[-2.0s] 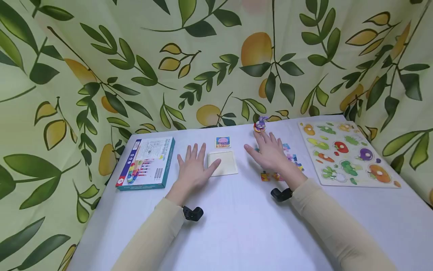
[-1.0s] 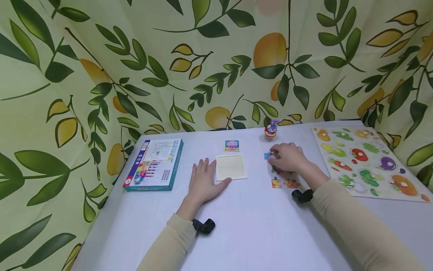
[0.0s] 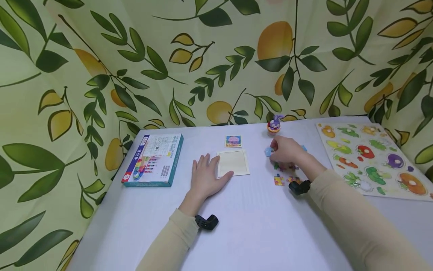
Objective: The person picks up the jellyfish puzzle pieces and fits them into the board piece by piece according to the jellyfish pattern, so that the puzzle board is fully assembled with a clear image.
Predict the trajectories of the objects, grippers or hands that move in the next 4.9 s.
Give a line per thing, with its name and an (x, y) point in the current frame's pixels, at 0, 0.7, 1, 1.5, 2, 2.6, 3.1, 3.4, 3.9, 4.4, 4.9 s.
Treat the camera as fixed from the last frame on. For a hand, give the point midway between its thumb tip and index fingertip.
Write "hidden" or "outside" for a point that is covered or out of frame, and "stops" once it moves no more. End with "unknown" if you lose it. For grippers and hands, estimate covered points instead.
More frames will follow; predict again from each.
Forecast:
blue and pink corner puzzle piece: (269, 152) (252, 154) (246, 155) (243, 155) (235, 155) (231, 156) stops
right hand: (274, 154) (256, 154) (250, 155) (246, 154) (239, 154) (237, 155) (237, 155) (237, 155) (251, 149) (279, 146) (293, 155)

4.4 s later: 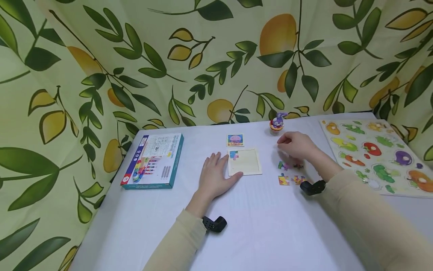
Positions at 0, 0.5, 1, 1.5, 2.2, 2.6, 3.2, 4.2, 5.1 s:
pink jellyfish head puzzle piece: (292, 155) (292, 155) (291, 154) (291, 152) (286, 148) (270, 150) (251, 150) (241, 153) (241, 155)
right hand: (283, 145) (298, 154) (297, 155) (294, 153) (287, 149) (272, 151) (255, 151) (246, 153) (250, 150)

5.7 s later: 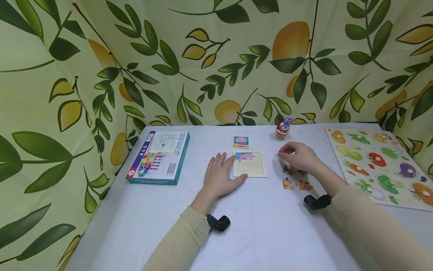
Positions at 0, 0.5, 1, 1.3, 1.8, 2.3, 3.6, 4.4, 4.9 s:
blue corner puzzle piece: (311, 153) (311, 153) (311, 153) (311, 152) (311, 151) (310, 151) (287, 151) (261, 154) (257, 154)
right hand: (283, 155) (299, 151) (312, 152) (317, 155) (317, 154) (316, 154) (290, 152) (265, 155) (261, 156)

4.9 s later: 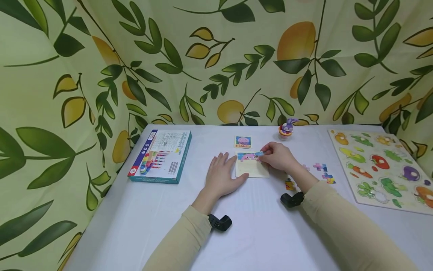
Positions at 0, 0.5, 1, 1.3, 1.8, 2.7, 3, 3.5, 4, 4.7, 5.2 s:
right hand: (264, 157) (264, 157) (265, 156) (265, 157) (264, 157) (264, 156) (265, 155) (271, 154) (282, 158) (293, 170) (293, 172)

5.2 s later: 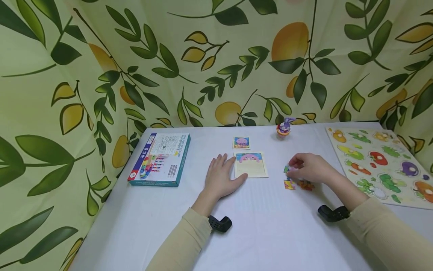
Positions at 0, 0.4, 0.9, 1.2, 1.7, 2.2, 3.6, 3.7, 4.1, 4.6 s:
green and pink puzzle piece: (289, 169) (290, 169) (289, 169) (290, 168) (288, 168) (283, 167) (262, 165) (260, 166) (251, 166) (245, 166)
right hand: (292, 171) (295, 171) (296, 173) (296, 173) (294, 171) (289, 168) (267, 167) (264, 167) (257, 166) (251, 166)

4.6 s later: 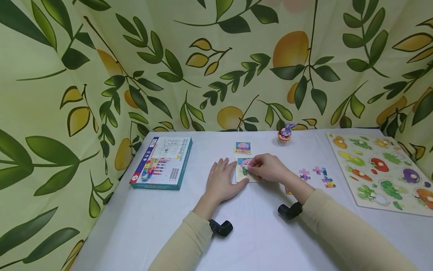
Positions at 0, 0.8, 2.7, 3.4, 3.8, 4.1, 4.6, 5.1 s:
right hand: (252, 170) (248, 167) (247, 168) (256, 166) (268, 166) (278, 167) (290, 169) (300, 173)

